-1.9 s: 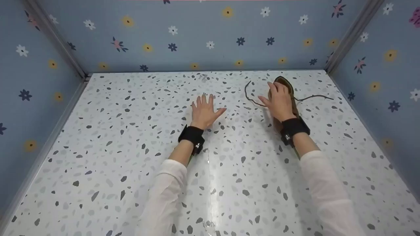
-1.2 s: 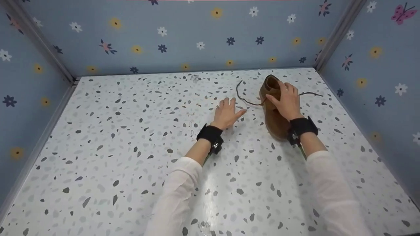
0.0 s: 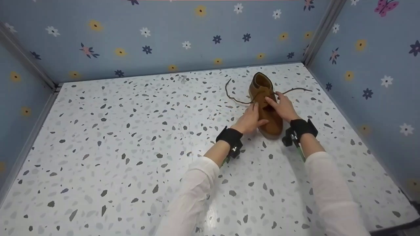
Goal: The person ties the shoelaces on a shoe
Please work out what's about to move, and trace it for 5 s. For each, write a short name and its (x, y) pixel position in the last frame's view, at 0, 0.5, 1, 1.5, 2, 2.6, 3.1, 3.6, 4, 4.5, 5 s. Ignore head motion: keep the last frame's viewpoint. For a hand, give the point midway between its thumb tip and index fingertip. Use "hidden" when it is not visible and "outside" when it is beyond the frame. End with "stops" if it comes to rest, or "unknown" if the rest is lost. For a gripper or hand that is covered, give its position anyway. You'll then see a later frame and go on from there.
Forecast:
brown suede shoe: (265, 106) (265, 106) (262, 107) (255, 107) (244, 109) (235, 110) (234, 111) (235, 109) (233, 111) (226, 112) (223, 111)
brown shoelace: (264, 98) (262, 97) (256, 98) (247, 100) (232, 104) (222, 107) (224, 106) (228, 105) (225, 106) (213, 111) (212, 110)
left hand: (257, 108) (257, 108) (255, 108) (248, 108) (237, 111) (231, 112) (221, 100) (226, 92) (223, 94) (215, 99) (199, 86)
right hand: (267, 93) (266, 93) (263, 94) (254, 94) (244, 95) (236, 96) (237, 99) (235, 109) stops

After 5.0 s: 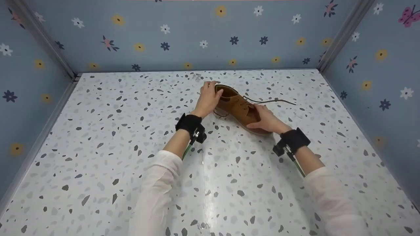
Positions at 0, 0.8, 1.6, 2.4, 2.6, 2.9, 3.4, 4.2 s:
left hand: (215, 84) (215, 84) (206, 95) (208, 92) (209, 94) (208, 96) (208, 102) (212, 101)
right hand: (246, 112) (247, 115) (247, 112) (242, 117) (239, 121) (236, 119) (234, 112) (238, 111)

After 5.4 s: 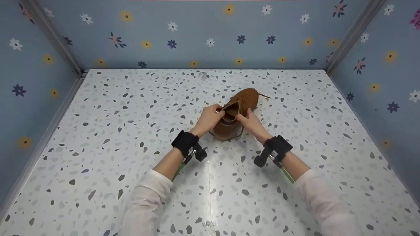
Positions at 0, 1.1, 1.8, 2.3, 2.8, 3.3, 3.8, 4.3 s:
brown suede shoe: (235, 114) (230, 116) (227, 117) (226, 119) stops
brown shoelace: (240, 102) (232, 102) (228, 102) (226, 105) (225, 108) (226, 109) (236, 114) (238, 113)
left hand: (220, 107) (217, 106) (216, 112) (215, 115) stops
right hand: (239, 109) (234, 110) (232, 111) (232, 114) (232, 117) (235, 116) (237, 124) (249, 120)

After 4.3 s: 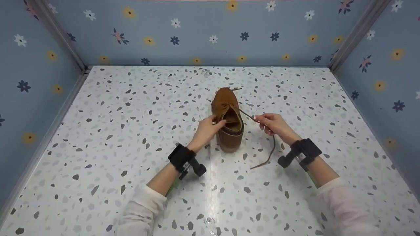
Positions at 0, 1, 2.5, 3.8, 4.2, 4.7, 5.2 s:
brown shoelace: (240, 110) (238, 109) (214, 104) (212, 116) (227, 107) stops
left hand: (217, 115) (214, 110) (206, 115) (177, 119) (210, 116) (215, 111) (212, 99)
right hand: (252, 117) (243, 105) (231, 110) (234, 108) (240, 107) (241, 115) (242, 121)

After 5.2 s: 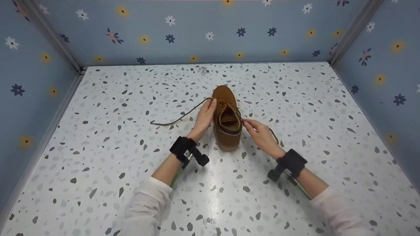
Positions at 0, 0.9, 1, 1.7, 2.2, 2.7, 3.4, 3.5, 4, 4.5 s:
brown shoelace: (226, 104) (226, 103) (226, 103) (226, 103) (228, 103) (228, 102) (230, 98) (231, 97) (229, 92) (228, 89)
left hand: (209, 97) (212, 98) (213, 98) (211, 99) (212, 98) (213, 96) (218, 93) (220, 92) (224, 93) (228, 94)
right hand: (240, 119) (237, 117) (237, 117) (239, 103) (238, 95) (236, 92) (231, 83) (230, 81) (226, 80) (218, 76)

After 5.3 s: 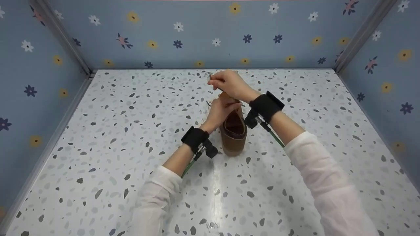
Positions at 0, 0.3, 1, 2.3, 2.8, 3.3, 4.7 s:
brown shoelace: (226, 97) (224, 96) (226, 94) (227, 94) (232, 96) (235, 95) (238, 97)
right hand: (205, 81) (208, 83) (227, 85) (222, 91) (230, 87) (235, 80) (255, 85)

